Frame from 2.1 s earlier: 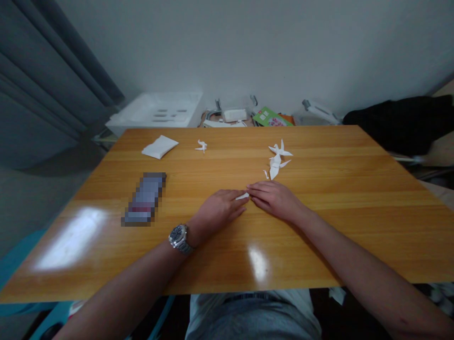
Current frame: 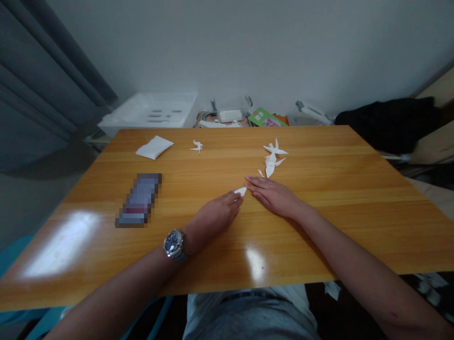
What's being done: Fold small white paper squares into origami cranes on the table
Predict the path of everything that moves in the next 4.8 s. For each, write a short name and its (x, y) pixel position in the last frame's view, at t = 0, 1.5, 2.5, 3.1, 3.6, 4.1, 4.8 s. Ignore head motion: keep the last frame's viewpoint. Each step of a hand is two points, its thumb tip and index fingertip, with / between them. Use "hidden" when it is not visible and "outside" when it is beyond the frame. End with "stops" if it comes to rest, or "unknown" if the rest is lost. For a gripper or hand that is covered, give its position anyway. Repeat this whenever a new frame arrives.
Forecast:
left hand: (236, 211)/(244, 200) (237, 201)/(239, 192) (237, 196)/(242, 194) (238, 192)/(239, 189) (242, 195)/(240, 195) stops
right hand: (254, 194)/(243, 186) (245, 195)/(242, 189) (247, 191)/(244, 187) (245, 194)/(247, 193) (244, 194)/(247, 196) (244, 193)/(247, 196) (247, 190)/(245, 193)

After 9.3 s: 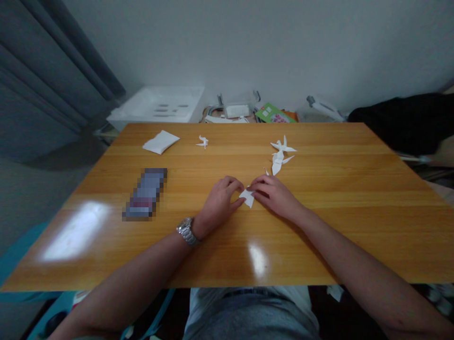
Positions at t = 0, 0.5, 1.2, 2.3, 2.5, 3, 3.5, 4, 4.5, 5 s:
left hand: (244, 198)/(244, 191) (243, 199)/(245, 191) (246, 200)/(251, 194) (248, 201)/(249, 202) (247, 201)/(247, 200) (246, 197)/(245, 197) (247, 193)/(242, 195) (245, 186)/(241, 184) (245, 185)/(243, 184) (241, 186)/(243, 184)
right hand: (253, 193)/(249, 192) (255, 195)/(258, 197) (255, 202)/(250, 203) (255, 201)/(254, 202) (253, 201)/(251, 199) (252, 195)/(252, 197) (251, 191)/(253, 194) (252, 191)/(255, 191) (247, 191)/(256, 191) (252, 191)/(254, 193)

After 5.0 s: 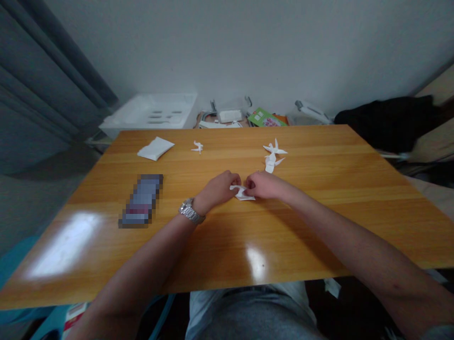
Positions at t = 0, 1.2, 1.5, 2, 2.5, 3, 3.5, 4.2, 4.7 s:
left hand: (237, 188)/(239, 187) (241, 196)/(241, 192) (241, 195)/(240, 191) (245, 195)/(239, 193) (244, 194)/(241, 197) (242, 195)/(240, 198) (243, 193)/(241, 194) stops

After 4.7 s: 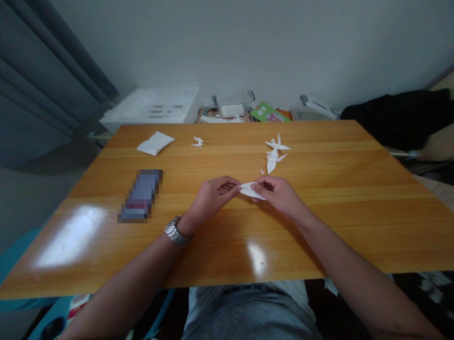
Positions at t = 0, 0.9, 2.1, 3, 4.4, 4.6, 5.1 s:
right hand: (250, 187)/(252, 192) (249, 187)/(251, 192) (247, 194)/(247, 190) (246, 193)/(247, 185) stops

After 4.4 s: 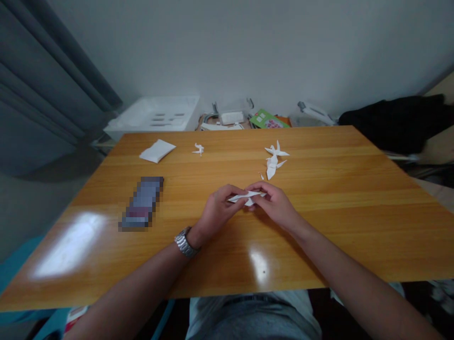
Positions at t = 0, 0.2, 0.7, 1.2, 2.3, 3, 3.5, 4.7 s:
left hand: (246, 199)/(245, 196) (245, 196)/(243, 194) (242, 193)/(241, 187) (243, 192)/(240, 189) (245, 194)/(241, 193) (247, 195)/(245, 198) stops

